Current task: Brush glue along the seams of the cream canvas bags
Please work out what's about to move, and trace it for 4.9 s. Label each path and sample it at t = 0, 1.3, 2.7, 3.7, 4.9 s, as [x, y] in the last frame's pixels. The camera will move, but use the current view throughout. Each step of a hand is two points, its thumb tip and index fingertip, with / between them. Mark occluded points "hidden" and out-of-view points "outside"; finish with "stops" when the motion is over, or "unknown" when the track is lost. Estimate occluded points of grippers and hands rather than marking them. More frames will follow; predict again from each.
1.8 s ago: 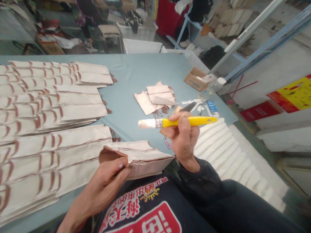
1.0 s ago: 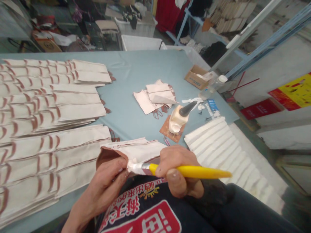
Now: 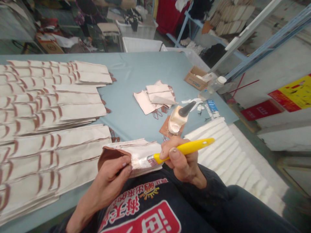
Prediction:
yellow-handled glue brush: [173, 153] [169, 150] [175, 130] [165, 140] [174, 147]
cream canvas bag with brown trim: [134, 157] [144, 165] [143, 158] [140, 156] [146, 155]
left hand: [131, 164]/[132, 173] [134, 157]/[140, 150] [126, 161]/[135, 167] [127, 161]/[136, 168] [137, 155]/[143, 151]
right hand: [170, 151]/[158, 157] [158, 151]/[152, 148] [179, 122]/[168, 131] [162, 138]/[151, 143] [170, 143]/[160, 147]

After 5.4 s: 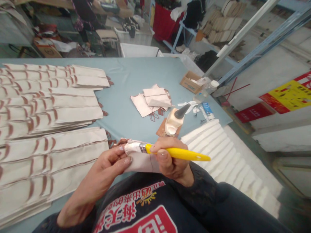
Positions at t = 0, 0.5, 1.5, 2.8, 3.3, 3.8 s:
yellow-handled glue brush: [166, 152] [163, 149] [164, 135] hidden hidden [165, 127]
cream canvas bag with brown trim: [142, 158] [140, 157] [143, 153] [29, 45] [54, 79] [74, 100]
left hand: [136, 157]/[140, 151] [134, 156]/[134, 158] [134, 156]/[143, 155] [83, 93]/[82, 89] [72, 120]/[76, 120] [59, 117]/[65, 112]
right hand: [153, 154]/[149, 155] [151, 147]/[146, 147] [155, 133]/[150, 130] unknown

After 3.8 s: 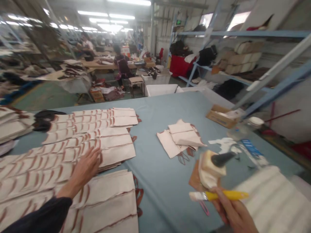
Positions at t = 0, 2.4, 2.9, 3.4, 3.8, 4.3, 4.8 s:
yellow-handled glue brush: [218, 195] [285, 188] [242, 213] hidden hidden outside [278, 196]
cream canvas bag with brown trim: [185, 134] hidden outside hidden hidden outside hidden
right hand: [217, 185]/[211, 192] [265, 176]/[255, 168] [221, 207]/[226, 211] unknown

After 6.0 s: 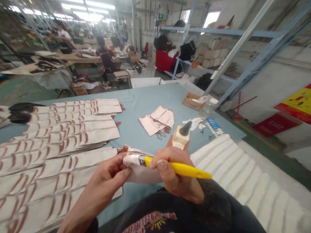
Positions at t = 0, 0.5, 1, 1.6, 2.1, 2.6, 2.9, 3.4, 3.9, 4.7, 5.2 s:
yellow-handled glue brush: [166, 166] [168, 169] [173, 167] [192, 154] [180, 193] [184, 161] [178, 162] [173, 172] [169, 161] [175, 156] [173, 162]
cream canvas bag with brown trim: [142, 168] [146, 173] [148, 177] [152, 169] [153, 160] [153, 170] [148, 165] [149, 159] [146, 157] [153, 173] [160, 183]
left hand: [134, 169]/[138, 164] [140, 171]/[138, 172] [141, 175]/[143, 170] [138, 174]/[143, 174] [139, 174]/[144, 180] [140, 174]/[144, 181] [137, 175]/[144, 184] [136, 173]/[142, 182] [134, 174]/[139, 182] [136, 180]/[141, 189] [139, 181]/[143, 188]
right hand: [156, 161]/[151, 172] [160, 157]/[154, 167] [163, 162]/[157, 174] [193, 143]/[180, 155] [169, 192]/[160, 197] [173, 156]/[164, 166] [169, 157]/[161, 168] [162, 163]/[157, 175] [170, 146]/[165, 164] [177, 142]/[171, 157] [167, 150]/[168, 169]

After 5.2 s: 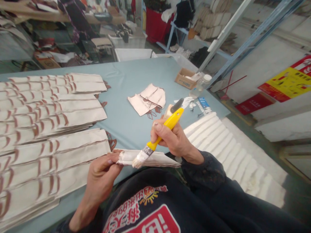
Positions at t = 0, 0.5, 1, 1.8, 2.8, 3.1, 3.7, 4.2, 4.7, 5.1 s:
yellow-handled glue brush: [159, 137] [156, 132] [153, 148] [150, 157] [154, 134] [155, 129] [165, 144] [167, 157] [164, 142] [182, 122]
cream canvas bag with brown trim: [147, 159] [142, 162] [137, 161] [134, 156] [133, 151] [133, 149] [141, 156] [143, 153] [142, 148] [129, 137]
left hand: [125, 159]/[129, 165] [122, 161]/[122, 163] [132, 160]/[129, 150] [126, 154]/[123, 146] [126, 152]/[123, 144] [127, 155]/[125, 145] [119, 162]/[135, 166] [126, 146]/[127, 156] [134, 143]/[134, 142] [130, 146]/[123, 150]
right hand: [151, 124]/[154, 145] [150, 119]/[152, 138] [143, 146]/[139, 153] [134, 160]/[136, 163] unknown

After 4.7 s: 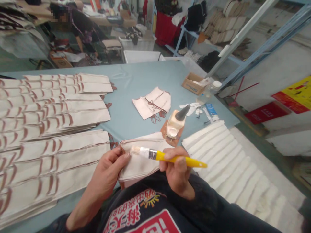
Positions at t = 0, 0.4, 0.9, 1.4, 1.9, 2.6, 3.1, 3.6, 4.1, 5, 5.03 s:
yellow-handled glue brush: [168, 157] [187, 132] [182, 132] [183, 134] [180, 140] [196, 126] [156, 141] [155, 138] [156, 138] [163, 130] [164, 132]
cream canvas bag with brown trim: [143, 159] [131, 144] [144, 149] [142, 147] [141, 146] [143, 150] [139, 164] [140, 165] [140, 162] [137, 155] [135, 155]
left hand: [135, 154]/[136, 151] [131, 155]/[124, 158] [142, 156]/[140, 156] [138, 156]/[135, 156] [133, 148]/[132, 150] [130, 149]/[135, 148] [129, 158]/[133, 162] [127, 159]/[133, 159] [128, 156]/[132, 155] [125, 157]/[128, 163] [124, 158]/[126, 166]
right hand: [179, 156]/[160, 157] [197, 126]/[185, 131] [185, 126]/[179, 132] [185, 129]/[179, 134] [176, 140]/[174, 138] [204, 115]/[196, 125] [160, 135]/[150, 140] [163, 137]/[152, 142] [163, 134]/[152, 139] [176, 122]/[164, 130] [176, 123]/[164, 131]

